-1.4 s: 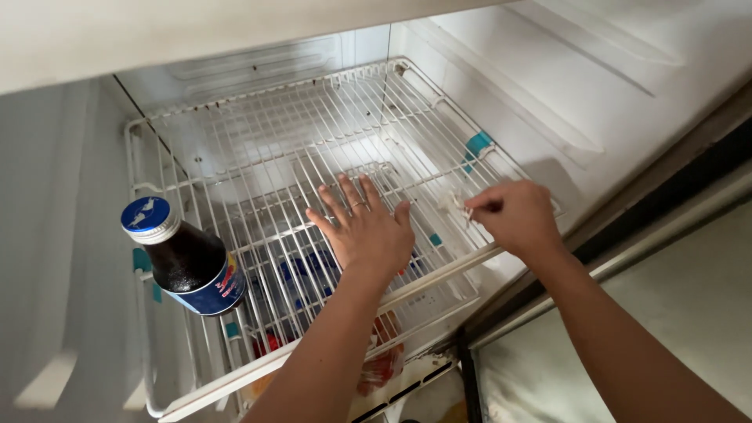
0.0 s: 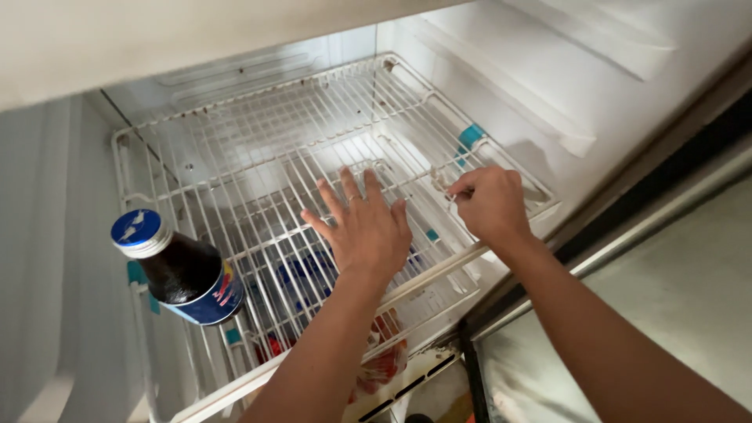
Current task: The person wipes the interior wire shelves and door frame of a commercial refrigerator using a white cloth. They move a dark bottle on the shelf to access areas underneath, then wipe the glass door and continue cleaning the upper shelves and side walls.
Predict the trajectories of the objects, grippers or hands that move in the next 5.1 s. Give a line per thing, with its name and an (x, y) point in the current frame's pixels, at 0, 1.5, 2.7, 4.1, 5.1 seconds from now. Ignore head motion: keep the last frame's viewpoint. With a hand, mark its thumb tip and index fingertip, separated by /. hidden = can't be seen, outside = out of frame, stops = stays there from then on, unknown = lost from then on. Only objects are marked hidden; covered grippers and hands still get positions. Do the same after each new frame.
crumpled white cloth: (444, 186) hidden (549, 187) hidden hidden
left hand: (399, 202)/(367, 171) (517, 208)/(513, 210) (538, 178)/(536, 175) unknown
right hand: (460, 192)/(451, 185) (459, 271)/(449, 252) (543, 250)/(568, 219) unknown

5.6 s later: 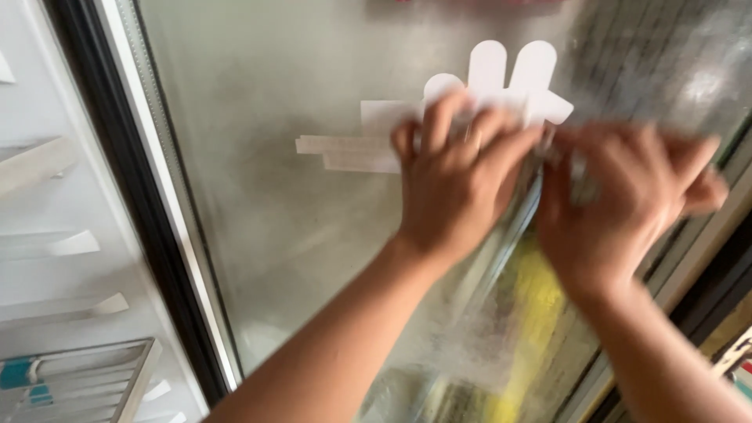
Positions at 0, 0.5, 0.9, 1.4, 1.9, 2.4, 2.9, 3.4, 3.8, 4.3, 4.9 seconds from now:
crumpled white cloth: (545, 139) (616, 16) (534, 200) (493, 329) (614, 168) (513, 327) (476, 351) (378, 291) (254, 239) (194, 217) (307, 271)
left hand: (521, 139)/(538, 121) (574, 32)/(584, 11) (516, 227)/(533, 207) (480, 346)/(488, 339) (586, 184)/(606, 166) (499, 351)/(511, 337) (465, 362)/(475, 351) (373, 297)/(373, 278) (262, 252)/(245, 226) (200, 224)/(193, 218) (301, 285)/(296, 273)
right hand: (582, 151)/(562, 146) (649, 46)/(633, 38) (566, 219)/(553, 210) (506, 346)/(511, 333) (638, 202)/(624, 187) (524, 346)/(526, 342) (490, 373)/(491, 362) (395, 297)/(386, 286) (273, 236)/(261, 232) (314, 262)/(299, 251) (402, 294)/(390, 285)

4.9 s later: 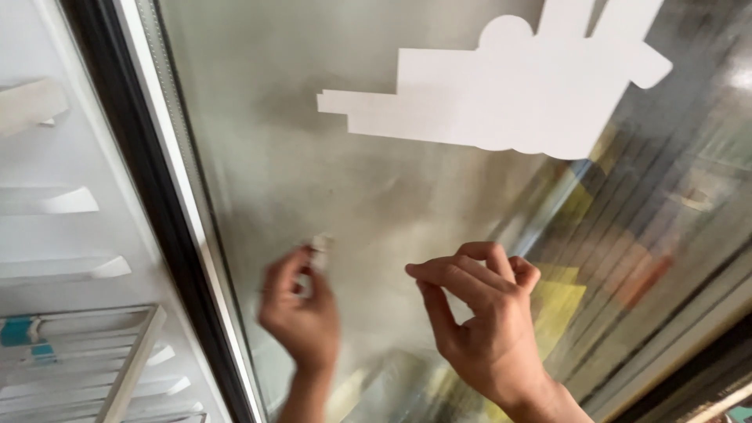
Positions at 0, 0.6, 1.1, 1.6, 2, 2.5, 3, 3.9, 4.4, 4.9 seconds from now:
crumpled white cloth: (320, 249) (520, 319) (265, 273) (358, 258) (550, 222) outside outside outside outside (695, 370)
left hand: (312, 263)/(308, 250) (511, 330)/(520, 321) (266, 278)/(262, 273) (361, 274)/(354, 268) (530, 239)/(533, 232) (691, 193)/(711, 183) outside outside outside outside
right hand: (428, 284)/(415, 272) (542, 320)/(534, 309) (502, 313)/(492, 303) (474, 310)/(464, 299) (553, 268)/(565, 225) outside outside outside outside (700, 394)/(699, 382)

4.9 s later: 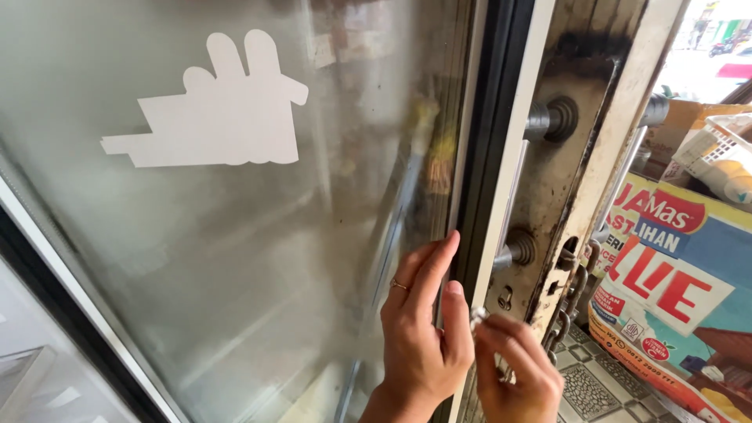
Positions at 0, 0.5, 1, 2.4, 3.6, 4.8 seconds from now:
crumpled white cloth: (478, 317) (473, 357) (440, 267) (337, 110) (164, 114) (125, 239)
left hand: (447, 283)/(449, 233) (442, 298)/(448, 253) (434, 303)/(419, 239) (321, 123)/(322, 91) (184, 140)/(173, 120) (136, 243)/(123, 227)
right hand: (484, 337)/(479, 326) (494, 363)/(482, 360) (473, 270)/(450, 266) (482, 153)/(506, 127) (495, 146)/(512, 183) (502, 149)/(497, 181)

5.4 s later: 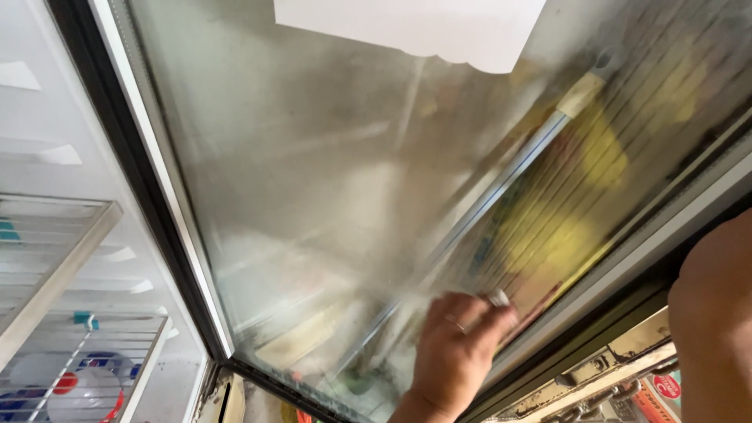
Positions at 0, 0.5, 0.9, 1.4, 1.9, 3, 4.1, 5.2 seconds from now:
crumpled white cloth: (498, 300) (314, 236) (243, 233) (347, 272) (297, 258) (13, 345) hidden outside
left hand: (502, 314)/(509, 308) (331, 250)/(332, 245) (250, 235)/(247, 230) (356, 279)/(354, 272) (287, 252)/(299, 255) (0, 388)/(5, 377) outside outside
right hand: (723, 182)/(698, 193) (694, 196)/(692, 190) (671, 209)/(686, 193) (610, 221)/(647, 190) (315, 275)/(306, 223) (39, 336)/(13, 312) unknown

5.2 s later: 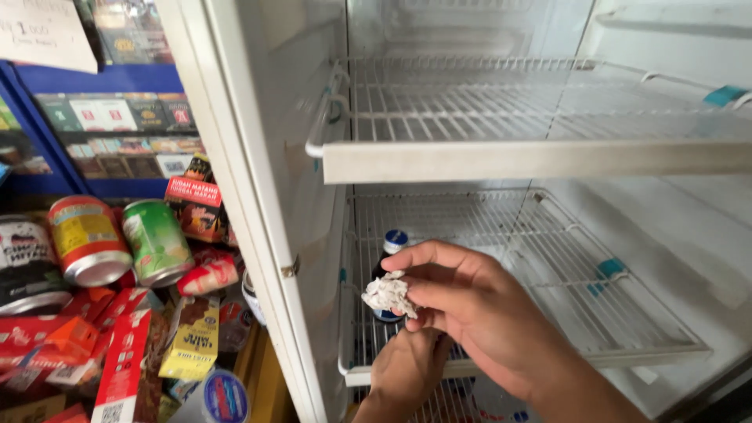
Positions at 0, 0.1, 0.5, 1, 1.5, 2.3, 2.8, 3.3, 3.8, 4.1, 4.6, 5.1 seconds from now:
crumpled white cloth: (389, 295) (398, 276) (675, 99) (549, 73) (398, 144) (398, 134) (399, 143) (379, 126) (375, 120) (381, 131) (385, 115) (390, 131)
left hand: (442, 346)/(437, 342) (452, 335)/(448, 331) (519, 214)/(515, 228) (470, 186)/(447, 157) (368, 128)/(402, 111) (353, 126)/(394, 96) (340, 126)/(404, 101) (349, 110)/(378, 83) (349, 117)/(378, 87) (348, 104)/(379, 76) (343, 126)/(386, 93) (346, 125)/(391, 91)
right hand: (413, 288)/(389, 269) (424, 269)/(400, 252) (703, 105)/(700, 69) (559, 63)/(542, 56) (427, 141)/(406, 132) (414, 125)/(389, 116) (412, 147)/(389, 144) (374, 121)/(353, 116) (372, 113)/(354, 104) (370, 128)/(355, 124) (388, 106)/(370, 101) (399, 132)/(378, 128)

